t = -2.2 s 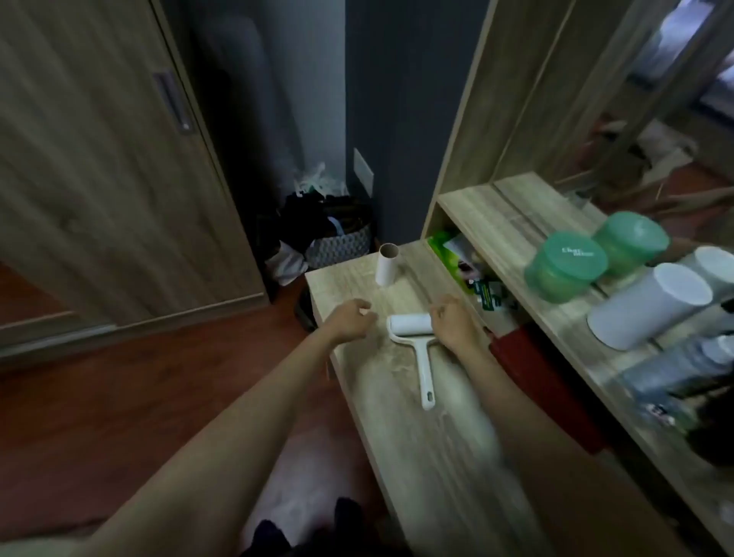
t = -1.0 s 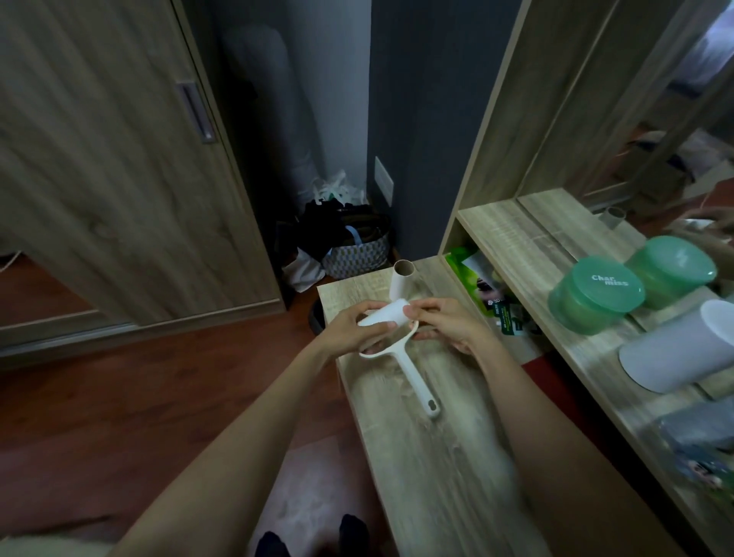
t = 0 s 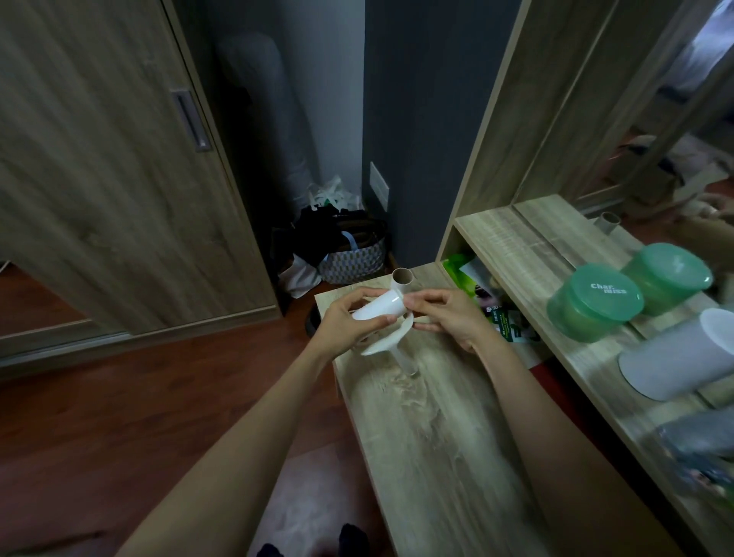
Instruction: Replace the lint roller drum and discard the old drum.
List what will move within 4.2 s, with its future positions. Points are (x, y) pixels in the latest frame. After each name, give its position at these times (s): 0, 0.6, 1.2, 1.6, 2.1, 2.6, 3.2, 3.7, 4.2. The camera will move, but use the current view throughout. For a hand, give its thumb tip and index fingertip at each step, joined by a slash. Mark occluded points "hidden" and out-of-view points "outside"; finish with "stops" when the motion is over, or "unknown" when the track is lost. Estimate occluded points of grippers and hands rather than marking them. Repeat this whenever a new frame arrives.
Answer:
white lint roller handle: (396, 350) (394, 362) (385, 366) (384, 365) (391, 372) (398, 390) (397, 393) (413, 391) (434, 388)
old white roller drum: (380, 307) (384, 314) (375, 317) (375, 315) (386, 322) (391, 335) (383, 339) (386, 336) (368, 339)
left hand: (398, 318)/(390, 296) (396, 327)/(394, 303) (387, 330)/(384, 307) (390, 333)/(385, 306) (395, 335)/(397, 312) (400, 342)/(404, 323) (390, 334)/(396, 320) (390, 328)/(393, 328) (363, 335)/(366, 334)
right hand: (405, 303)/(403, 299) (406, 312)/(408, 312) (400, 310)/(398, 308) (400, 312)/(400, 308) (409, 323)/(410, 320) (413, 330)/(416, 327) (405, 338)/(405, 328) (402, 329)/(418, 328) (424, 344)/(432, 339)

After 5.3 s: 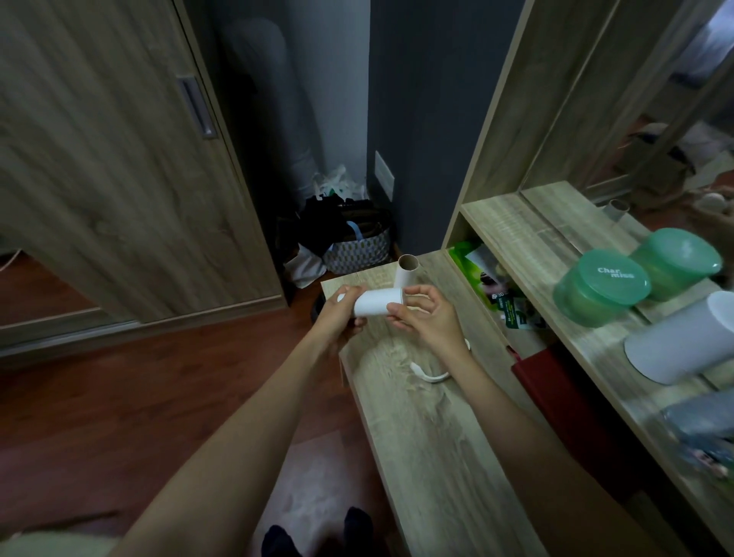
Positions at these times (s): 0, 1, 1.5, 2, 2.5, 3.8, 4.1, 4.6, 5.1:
old white roller drum: (376, 302) (377, 311) (356, 315) (402, 303) (406, 301) (420, 304) (418, 305) (354, 277) (293, 270)
round white end cap: hidden (406, 314) (404, 332) (394, 332) stops
round white end cap: hidden hidden hidden (379, 303) (379, 301) (364, 332) stops
left hand: (365, 287)/(366, 296) (366, 297)/(364, 302) (335, 303)/(337, 310) (377, 294)/(382, 293) (388, 303)/(383, 289) (363, 330)/(369, 322) (368, 319)/(369, 308) (345, 283)/(344, 270) (286, 276)/(283, 273)
right hand: (389, 307)/(403, 294) (406, 321)/(423, 312) (410, 334)/(415, 328) (417, 294)/(416, 297) (426, 293)/(422, 296) (437, 301)/(440, 300) (435, 306)/(441, 299) (375, 277)/(380, 266) (339, 261)/(350, 252)

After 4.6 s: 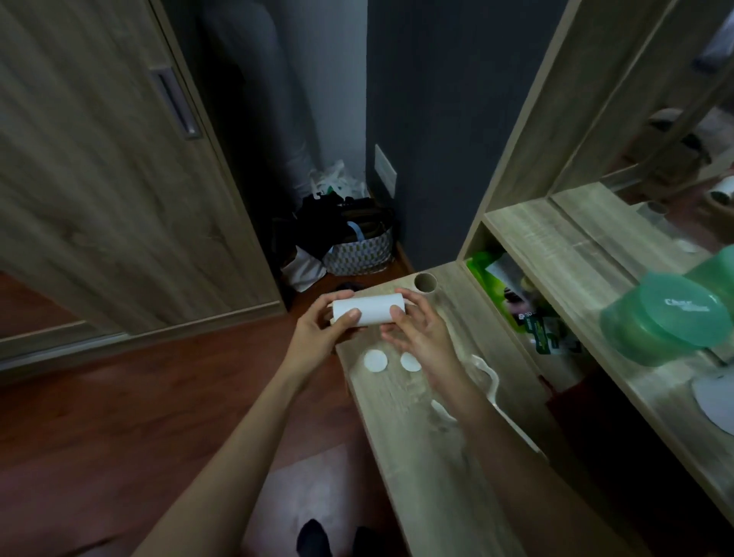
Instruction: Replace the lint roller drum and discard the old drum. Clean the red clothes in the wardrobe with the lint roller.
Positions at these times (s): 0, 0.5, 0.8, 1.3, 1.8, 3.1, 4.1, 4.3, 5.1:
old white roller drum: (368, 310) (294, 288) (308, 288) (338, 297) (333, 299) hidden hidden hidden hidden
new white roller drum: (424, 287) (424, 287) (424, 287) (424, 287) (424, 287) (416, 301) (389, 301) (385, 300) (381, 307)
round white end cap: (375, 361) (375, 361) (375, 361) hidden hidden (377, 362) (353, 304) (349, 304) (346, 315)
left hand: (356, 314)/(354, 297) (286, 293)/(282, 289) (302, 295)/(298, 294) (335, 310)/(331, 300) (318, 308)/(316, 294) (379, 373)/(372, 336) (355, 309)/(355, 305) (353, 309)/(351, 301) (355, 313)/(351, 301)
right hand: (392, 308)/(396, 292) (345, 278)/(356, 266) (353, 276)/(365, 269) (357, 274)/(370, 261) (358, 281)/(365, 275) (411, 297)/(412, 271) (403, 297)/(405, 281) (399, 298)/(401, 283) (394, 307)/(394, 290)

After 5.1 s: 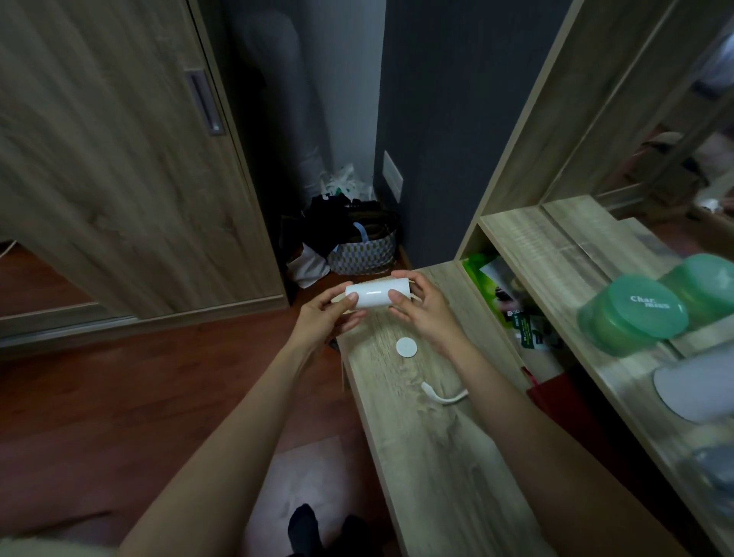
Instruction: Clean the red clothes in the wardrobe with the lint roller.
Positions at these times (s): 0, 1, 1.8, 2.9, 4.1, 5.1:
white lint roller handle: (461, 396) (461, 396) (461, 396) (477, 389) (418, 334) (402, 330)
new white roller drum: (380, 293) (365, 303) (377, 301) (395, 333) (382, 309) (375, 311)
round white end cap: (406, 347) hidden (408, 293) hidden hidden hidden
left hand: (356, 295)/(353, 286) (344, 306)/(340, 298) (361, 310)/(354, 304) (404, 340)/(393, 338) (389, 311)/(374, 287) (379, 317)/(372, 288)
right hand: (391, 291)/(392, 277) (404, 311)/(406, 313) (407, 295)/(405, 288) (476, 370)/(483, 375) (418, 286)/(417, 276) (407, 287)/(399, 293)

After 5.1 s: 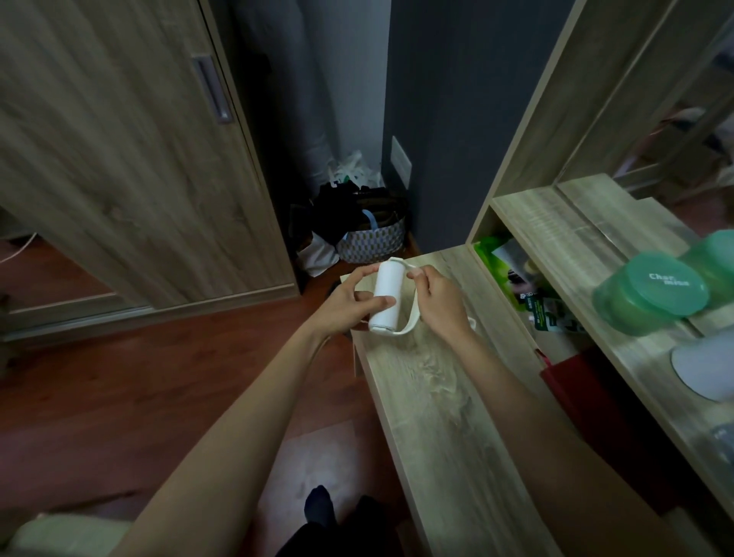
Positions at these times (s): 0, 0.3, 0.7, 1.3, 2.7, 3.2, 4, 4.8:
white lint roller handle: (415, 312) (405, 294) (403, 292) (412, 291) (240, 108) (216, 51) (182, 15) (27, 29)
new white roller drum: (388, 295) (376, 279) (379, 274) (398, 256) (251, 90) (230, 37) (204, 9) (66, 17)
wooden sliding wardrobe door: (141, 154) (141, 154) (141, 154) (141, 154) (141, 154) outside outside outside
left hand: (392, 300)/(384, 272) (377, 283)/(372, 273) (377, 274)/(377, 263) (369, 253)/(369, 254) (165, 111)/(163, 99) (199, 84)/(151, 43) (191, 92)/(142, 35) (45, 108)/outside
right hand: (420, 271)/(412, 277) (412, 270)/(400, 282) (405, 272)/(395, 303) (420, 269)/(401, 308) (276, 110)/(259, 147) (252, 58)/(233, 89) (223, 27)/(209, 62) (89, 39)/(72, 71)

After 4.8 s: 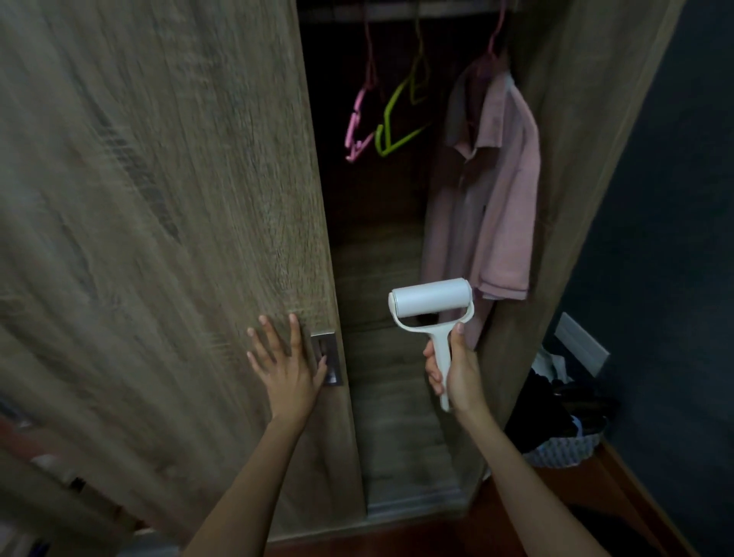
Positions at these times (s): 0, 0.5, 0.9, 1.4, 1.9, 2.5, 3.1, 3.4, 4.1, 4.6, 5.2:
white lint roller handle: (440, 342) (375, 329) (347, 337) (335, 335) (320, 332) (318, 322) (198, 307) (157, 306) (137, 275) (180, 272) (199, 203)
new white roller drum: (431, 297) (363, 286) (335, 295) (320, 292) (304, 289) (305, 279) (166, 265) (123, 262) (91, 226) (145, 228) (163, 152)
wooden sliding wardrobe door: (172, 264) (70, 292) (23, 301) outside outside outside stops
red polo shirt: hidden (224, 304) (224, 304) (224, 304) (224, 304) (183, 272) (66, 297) (42, 277) (56, 269) (72, 263) (68, 250)
left hand: (328, 362)/(287, 314) (265, 369)/(225, 327) (241, 372)/(193, 327) (218, 376)/(163, 330) (190, 364)/(130, 331) (224, 326)/(207, 297) (9, 327)/(5, 276) outside outside outside outside
right hand: (457, 323)/(425, 357) (391, 309)/(362, 346) (362, 316)/(334, 354) (350, 313)/(323, 353) (327, 323)/(302, 346) (324, 311)/(299, 331) (202, 287)/(181, 328) (156, 288)/(151, 332) (138, 257)/(135, 303) (183, 249)/(174, 295) (207, 186)/(189, 222)

